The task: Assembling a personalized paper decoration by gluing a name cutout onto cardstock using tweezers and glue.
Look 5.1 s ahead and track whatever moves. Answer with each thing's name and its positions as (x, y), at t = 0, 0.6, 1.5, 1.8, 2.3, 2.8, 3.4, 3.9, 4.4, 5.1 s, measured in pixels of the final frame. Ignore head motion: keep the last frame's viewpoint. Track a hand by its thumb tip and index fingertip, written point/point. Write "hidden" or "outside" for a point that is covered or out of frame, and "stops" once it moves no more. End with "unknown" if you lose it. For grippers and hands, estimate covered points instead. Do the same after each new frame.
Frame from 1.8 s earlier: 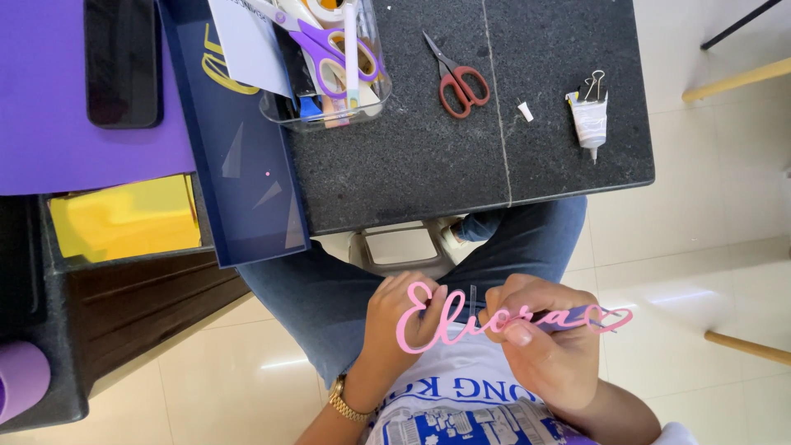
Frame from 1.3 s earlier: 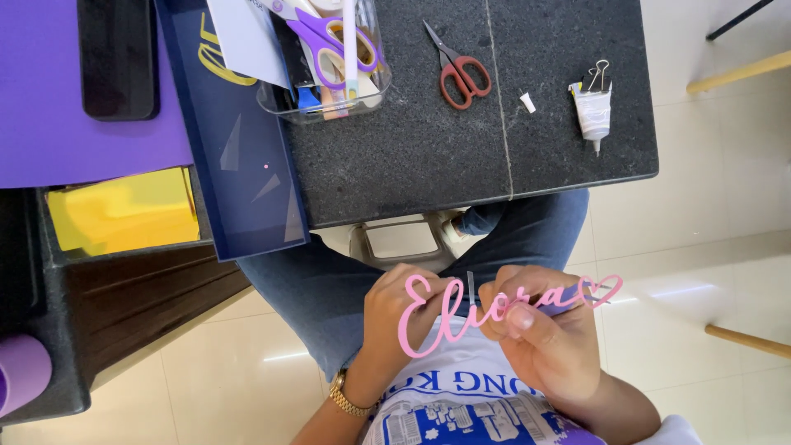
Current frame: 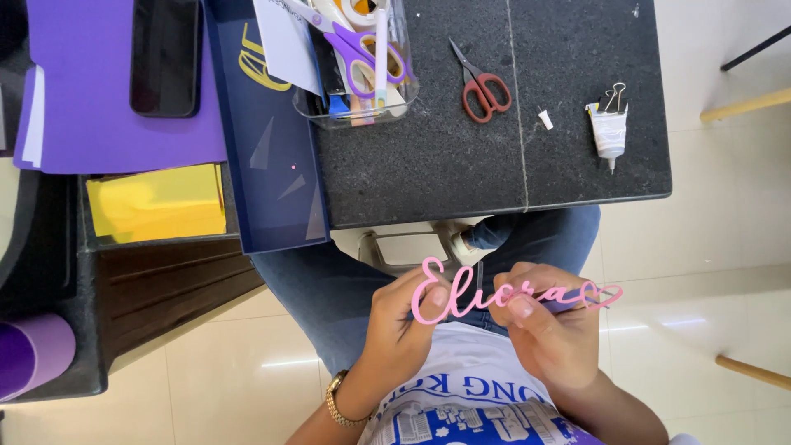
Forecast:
pink Eliora name cutout: (503, 295) (496, 296) (459, 408) (462, 405) (459, 406) (447, 398) (440, 389) (446, 340) (434, 349) (436, 346)
purple curved tweezers: (559, 304) (552, 309) (586, 344) (580, 338) (572, 337) (562, 338) (564, 332) (589, 365) (533, 336) (512, 321)
left hand: (443, 289)/(445, 315) (468, 308)/(472, 299) (456, 379)/(483, 356) (455, 383)/(478, 367) (452, 398)/(479, 370) (406, 363)/(428, 325) (422, 356)/(425, 353) (432, 348)/(438, 336) (451, 371)/(440, 330) (419, 333)/(417, 343)
right hand: (512, 300)/(507, 295) (504, 301)/(503, 295) (482, 398)/(483, 408) (495, 367)/(485, 406) (498, 354)/(481, 403) (467, 382)/(474, 406) (463, 374)/(472, 402) (500, 350)/(500, 321) (459, 346)/(460, 335) (456, 345)/(445, 330)

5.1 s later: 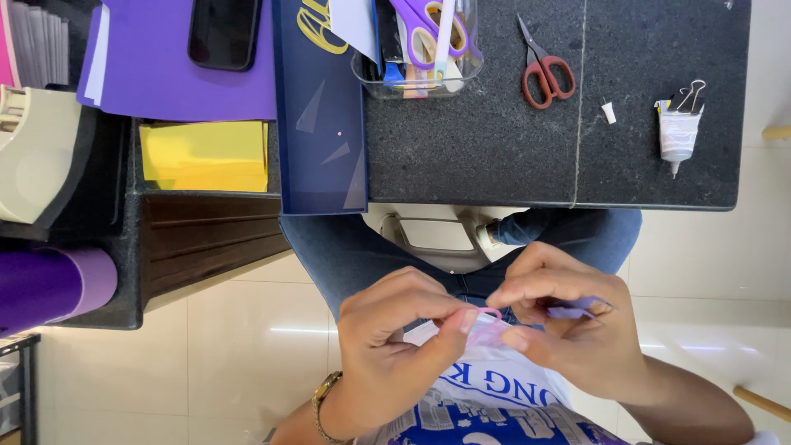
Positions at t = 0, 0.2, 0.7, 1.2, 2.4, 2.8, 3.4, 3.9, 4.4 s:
pink Eliora name cutout: (487, 325) (483, 326) (491, 318) (505, 300) (555, 244) (552, 244) (547, 249) (557, 249) (573, 248)
purple curved tweezers: (571, 310) (573, 301) (560, 295) (572, 281) (635, 251) (631, 253) (627, 273) (636, 277) (649, 278)
left hand: (473, 309)/(468, 319) (464, 302)/(463, 311) (445, 266)/(451, 275) (394, 268)/(466, 246) (519, 331)/(531, 333) (523, 330)/(529, 332) (539, 342)/(533, 318) (530, 320)/(541, 325) (467, 260)/(477, 264)
right hand: (506, 327)/(494, 311) (531, 315)/(494, 306) (492, 309)/(494, 317) (506, 289)/(505, 289) (572, 233)/(566, 237) (569, 234)/(564, 237) (567, 241)/(566, 245) (579, 242)/(577, 249) (595, 243)/(589, 246)

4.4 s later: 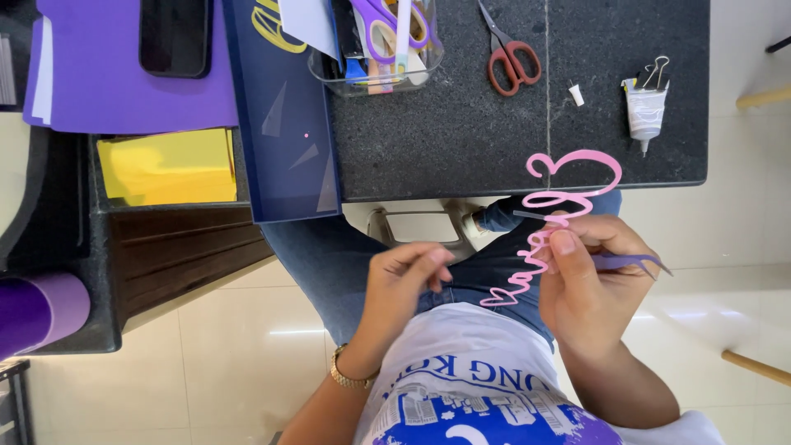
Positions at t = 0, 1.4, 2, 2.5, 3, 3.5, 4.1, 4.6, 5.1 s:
pink Eliora name cutout: (541, 236) (467, 260) (470, 293) (471, 285) (471, 287) (441, 277) (423, 274) (432, 249) (446, 251)
purple curved tweezers: (617, 261) (494, 353) (548, 274) (541, 285) (540, 286) (575, 170) (562, 15) (585, 26) (585, 26)
small red-handled scissors: (508, 51) (508, 51) (508, 51) (508, 51) (508, 51) (508, 51) (508, 51) (496, 47) (534, 222)
left hand: (442, 255)/(453, 258) (448, 275)/(455, 258) (458, 286)/(467, 281) (464, 277)/(467, 264) (463, 273)/(466, 265) (434, 267)/(436, 264) (411, 265)/(411, 253) (429, 257)/(427, 238) (440, 248)/(411, 195)
right hand: (562, 230)/(558, 233) (464, 289)/(473, 275) (483, 281)/(477, 273) (478, 278)/(476, 269) (475, 279)/(478, 272) (553, 163)/(559, 134) (576, 21)/(565, 0) (512, 64)/(519, 47) (532, 253)/(517, 223)

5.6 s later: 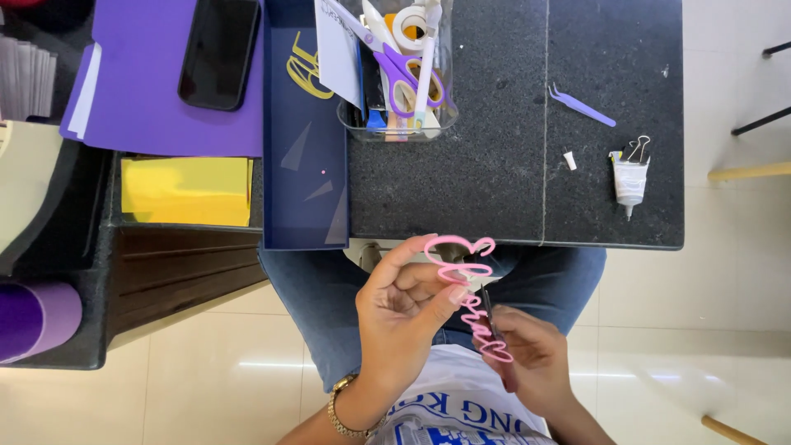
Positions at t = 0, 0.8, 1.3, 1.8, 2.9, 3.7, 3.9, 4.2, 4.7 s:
pink Eliora name cutout: (470, 299) (470, 312) (472, 313) (468, 306) (462, 293) (516, 288) (583, 263) (705, 265) (617, 268)
small red-handled scissors: (497, 334) (496, 343) (497, 339) (506, 306) (501, 181) stops
left hand: (462, 292)/(435, 244) (465, 297)/(432, 244) (466, 298)/(432, 244) (459, 297)/(423, 242) (452, 315)/(412, 245) (422, 307)/(420, 313) (422, 289)/(426, 302) (485, 272)/(458, 303) (598, 293)/(606, 276)
right hand: (478, 346)/(479, 337) (478, 358)/(482, 350) (482, 357)/(485, 344) (492, 320)/(495, 303) (470, 322)/(471, 306) (517, 303)/(516, 294) (578, 280)/(579, 273) (696, 274)/(698, 271) (609, 285)/(614, 279)

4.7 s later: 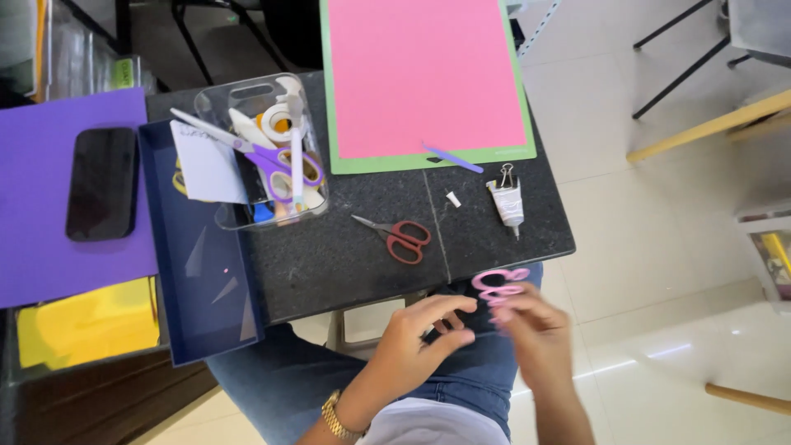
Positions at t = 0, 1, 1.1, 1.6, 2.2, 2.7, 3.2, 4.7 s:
pink Eliora name cutout: (499, 295) (372, 324) (365, 323) (289, 346) (252, 365) (243, 370) (244, 367) (251, 356)
left hand: (469, 331)/(475, 312) (352, 346)/(348, 337) (343, 346)/(343, 342) (245, 369)/(246, 359) (195, 395)/(197, 385) (180, 402)/(185, 391) (181, 398)/(184, 388) (185, 391)/(190, 375)
right hand: (498, 312)/(499, 306) (361, 350)/(359, 354) (349, 353)/(346, 357) (259, 313)/(249, 304) (213, 276)/(213, 270) (216, 273)/(218, 274) (207, 274)/(202, 275) (200, 288)/(201, 285)

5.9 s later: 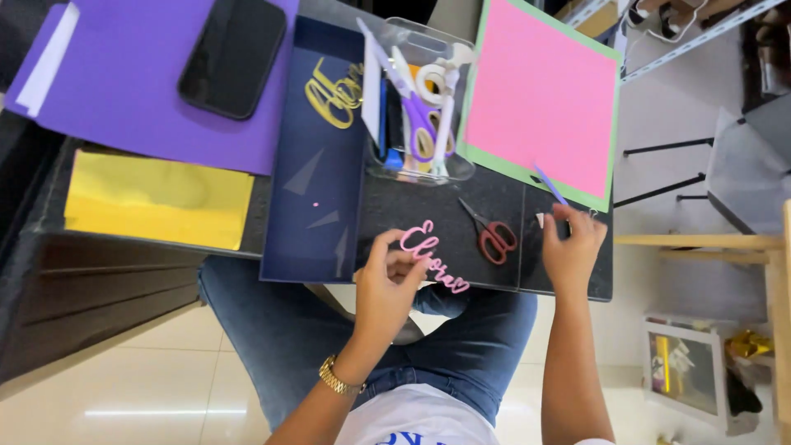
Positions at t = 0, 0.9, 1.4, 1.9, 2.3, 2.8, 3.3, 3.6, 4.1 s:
pink Eliora name cutout: (433, 262) (424, 248) (425, 248) (425, 248) (425, 248) hidden hidden hidden hidden
purple curved tweezers: (552, 189) (546, 205) (565, 200) (454, 285) (419, 285) (341, 220) (334, 215) stops
left hand: (424, 263)/(405, 235) (435, 256)/(430, 249) (434, 266)/(434, 259) (447, 293)/(435, 268) (364, 286)/(359, 278) (233, 304)/(243, 279) (221, 312)/(242, 285) stops
right hand: (545, 215)/(551, 209) (551, 199)/(548, 197) (553, 197)/(552, 195) (449, 290)/(455, 294) (415, 296)/(415, 271) (328, 223)/(334, 218) (321, 213)/(324, 208) stops

